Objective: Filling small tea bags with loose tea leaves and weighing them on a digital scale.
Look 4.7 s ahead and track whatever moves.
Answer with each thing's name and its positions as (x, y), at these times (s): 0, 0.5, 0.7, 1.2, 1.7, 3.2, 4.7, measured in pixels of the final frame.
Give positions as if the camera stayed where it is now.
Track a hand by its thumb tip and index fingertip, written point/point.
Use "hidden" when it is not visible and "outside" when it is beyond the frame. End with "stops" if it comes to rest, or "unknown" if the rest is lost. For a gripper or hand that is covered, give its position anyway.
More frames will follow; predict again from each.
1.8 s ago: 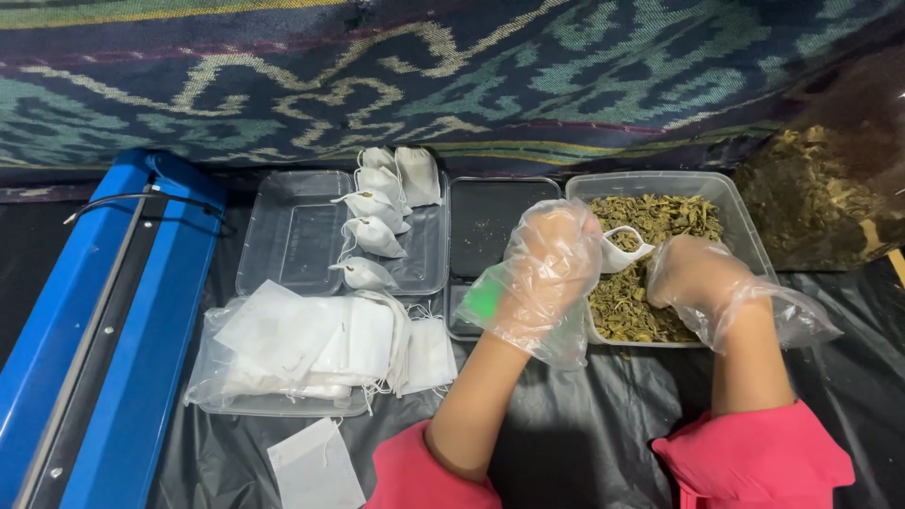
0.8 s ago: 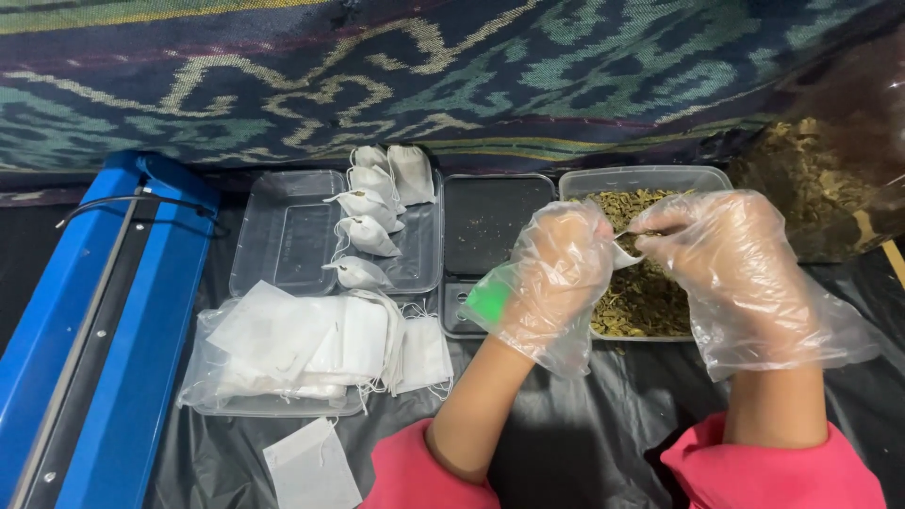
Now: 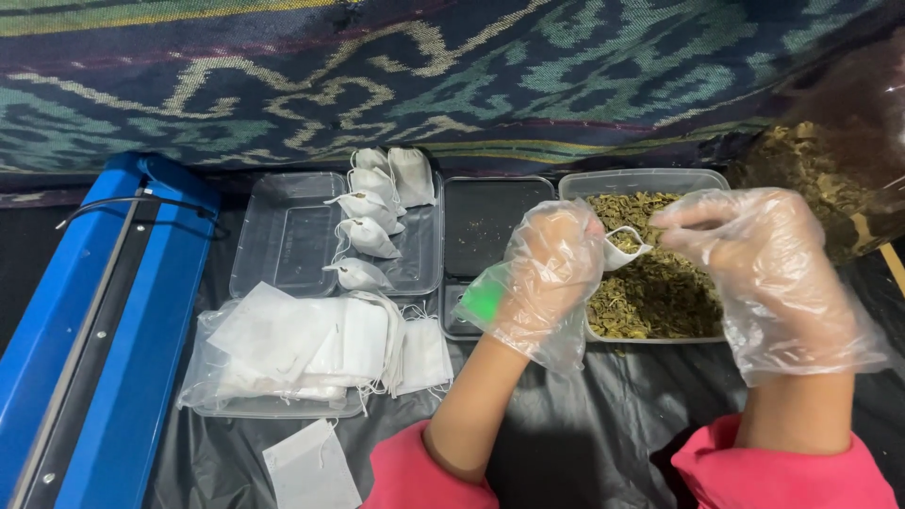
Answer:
white drawstring tea bag with leaves: (622, 250) (620, 250) (615, 248) (611, 246) (610, 251) (510, 216) (504, 219)
left hand: (588, 231)/(586, 243) (587, 230)/(588, 243) (586, 230)/(576, 236) (585, 223)/(588, 237) (594, 235)/(607, 236) (489, 222)/(489, 237) (461, 210)/(466, 207)
right hand: (655, 234)/(657, 225) (650, 229)/(642, 220) (638, 250)/(634, 234) (622, 269)/(612, 239) (614, 241)/(619, 247) (528, 243)/(542, 260) (536, 234)/(538, 239)

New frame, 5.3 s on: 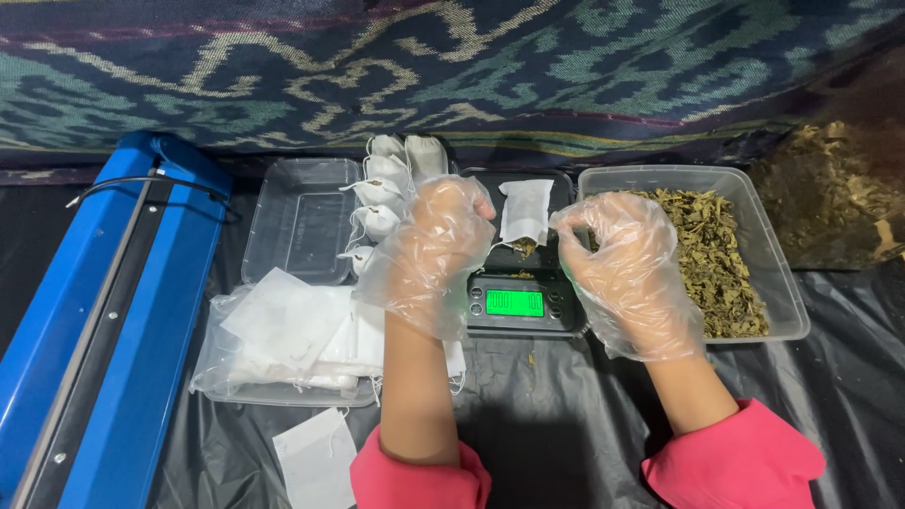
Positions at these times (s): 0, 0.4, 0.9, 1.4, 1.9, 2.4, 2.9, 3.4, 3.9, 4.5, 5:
left hand: (495, 203)/(494, 204) (483, 231)/(492, 229) (472, 233)/(479, 236) (476, 228)/(479, 235) (479, 226)/(478, 232) (480, 232)/(481, 240) (472, 229)/(474, 240) (459, 230)/(462, 242) (448, 217)/(429, 219) (466, 226)/(465, 184) (480, 230)/(472, 185)
right hand: (558, 225)/(562, 230) (554, 231)/(561, 230) (553, 233)/(561, 226) (558, 235)/(561, 234) (564, 237)/(561, 236) (570, 239)/(562, 234) (573, 244)/(558, 235) (577, 249)/(557, 235) (582, 251)/(557, 235) (591, 228)/(568, 189) (570, 226)/(567, 193)

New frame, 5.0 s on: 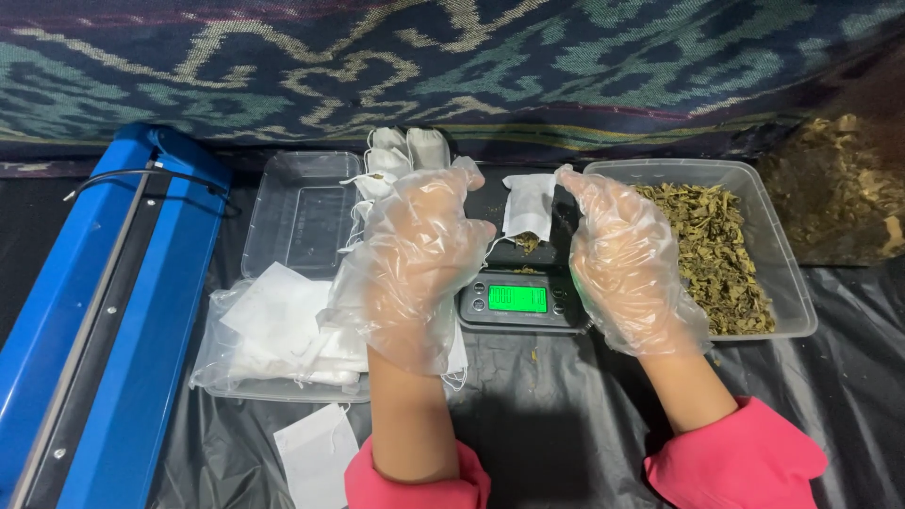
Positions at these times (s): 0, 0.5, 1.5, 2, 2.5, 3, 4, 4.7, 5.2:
white drawstring tea bag with leaves: (527, 206) (527, 206) (527, 206) (527, 206) (527, 206) (527, 206) (530, 206) (578, 235) (609, 203)
left hand: (483, 226)/(475, 180) (489, 229)/(476, 183) (489, 227)/(478, 180) (481, 230)/(485, 217) (475, 232)/(482, 230) (469, 229)/(476, 236) (477, 227)/(481, 238) (558, 233)/(532, 182) (634, 241)/(637, 197)
right hand: (575, 222)/(573, 189) (556, 220)/(577, 193) (563, 239)/(551, 220) (560, 251)/(550, 233) (555, 246)/(555, 228) (539, 246)/(557, 206) (536, 228)/(559, 224) (605, 204)/(606, 198) (650, 209)/(659, 206)

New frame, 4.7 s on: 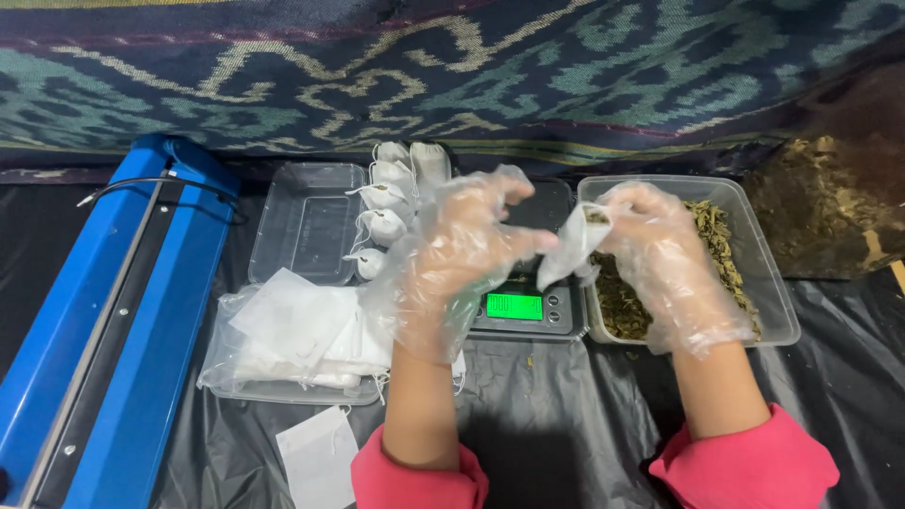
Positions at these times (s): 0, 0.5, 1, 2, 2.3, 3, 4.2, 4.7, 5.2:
white drawstring tea bag with leaves: (573, 245) (600, 214) (624, 198) (631, 199) (621, 193) (632, 219) (662, 264) (668, 233) (650, 220)
left hand: (553, 241)/(529, 194) (623, 249)/(626, 208) (638, 212)/(616, 155) (674, 214)/(628, 157) (656, 209)/(613, 160) (676, 214)/(666, 205) (668, 226)/(675, 226) (656, 201)/(665, 210) (621, 185)/(632, 190)
right hand: (598, 216)/(598, 210) (637, 220)/(646, 217) (649, 218)/(644, 183) (687, 201)/(682, 200) (699, 210)/(688, 205) (684, 206)/(687, 197) (695, 250)/(657, 183) (648, 264)/(660, 210) (631, 234)/(648, 218)

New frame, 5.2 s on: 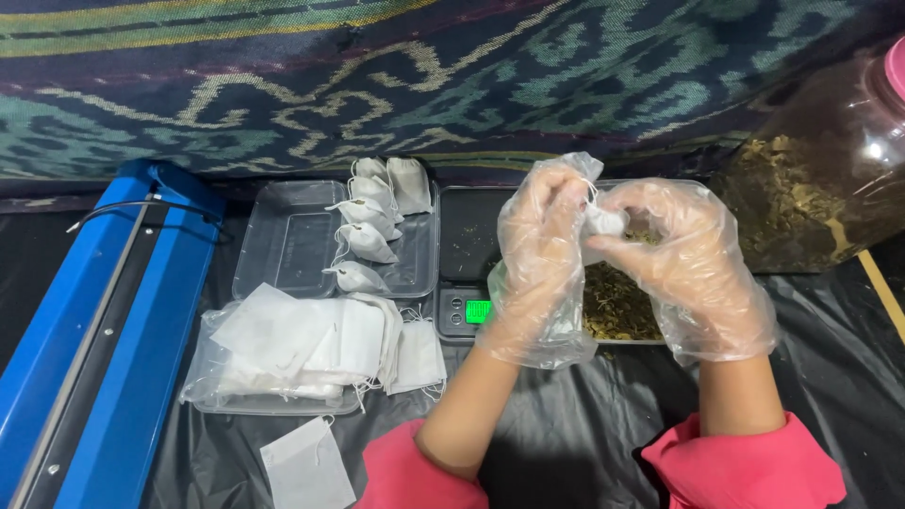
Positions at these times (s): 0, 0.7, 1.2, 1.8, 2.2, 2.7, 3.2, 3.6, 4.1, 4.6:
white drawstring tea bag with leaves: (605, 221) (580, 236) (583, 254) (582, 264) (558, 267) (445, 217) (397, 206) (390, 206) (389, 203) (405, 203)
left hand: (575, 188)/(586, 193) (560, 179)/(568, 186) (563, 183)/(572, 191) (554, 182)/(563, 195) (525, 180)/(535, 192) (394, 188)/(397, 187) (362, 202)/(373, 197) (366, 188)/(362, 196) (374, 191)/(368, 206) (373, 200)/(381, 194)
right hand: (590, 235)/(603, 218) (558, 237)/(580, 234) (587, 233)/(600, 227) (585, 238)/(582, 243) (580, 230)/(578, 237) (449, 181)/(445, 194) (405, 166)/(413, 179) (392, 209)/(402, 192) (404, 201)/(405, 178) (479, 180)/(478, 164)

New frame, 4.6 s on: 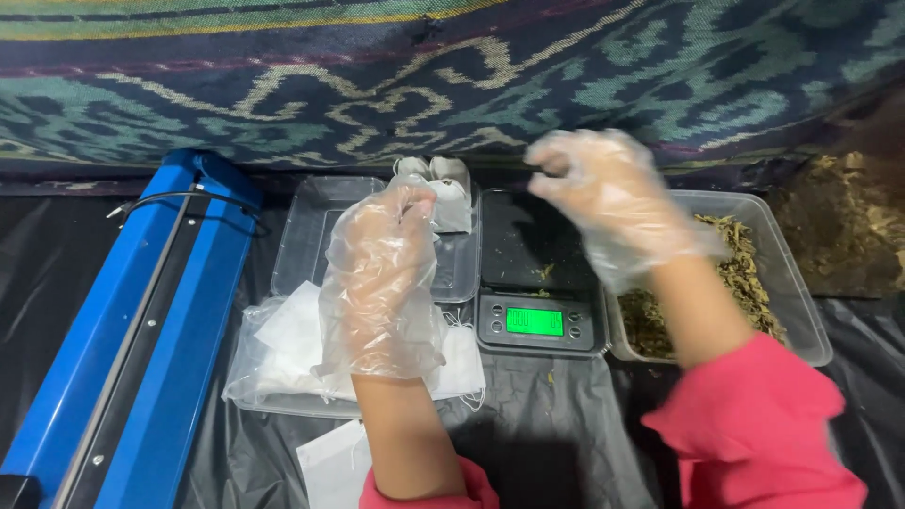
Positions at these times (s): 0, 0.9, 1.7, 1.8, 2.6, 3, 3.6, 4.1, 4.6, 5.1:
empty white drawstring tea bag: hidden hidden hidden hidden (581, 307) (659, 264) (692, 262) (652, 245) (662, 245) (670, 240)
left hand: (426, 202)/(433, 195) (458, 279)/(456, 299) (471, 283)/(464, 267) (471, 279)/(470, 282) (571, 298)/(558, 264) (627, 228)/(628, 226) (635, 238)/(651, 217) (655, 225)/(654, 217) (671, 224)/(661, 214) (669, 228)/(665, 208)
right hand: (534, 185)/(532, 168) (553, 289)/(532, 286) (458, 321)/(449, 300) (463, 308)/(458, 308) (582, 265)/(572, 263) (690, 256)/(685, 242) (731, 246)/(736, 252) (639, 255)/(648, 243) (674, 249)/(681, 282) (681, 235)/(685, 255)

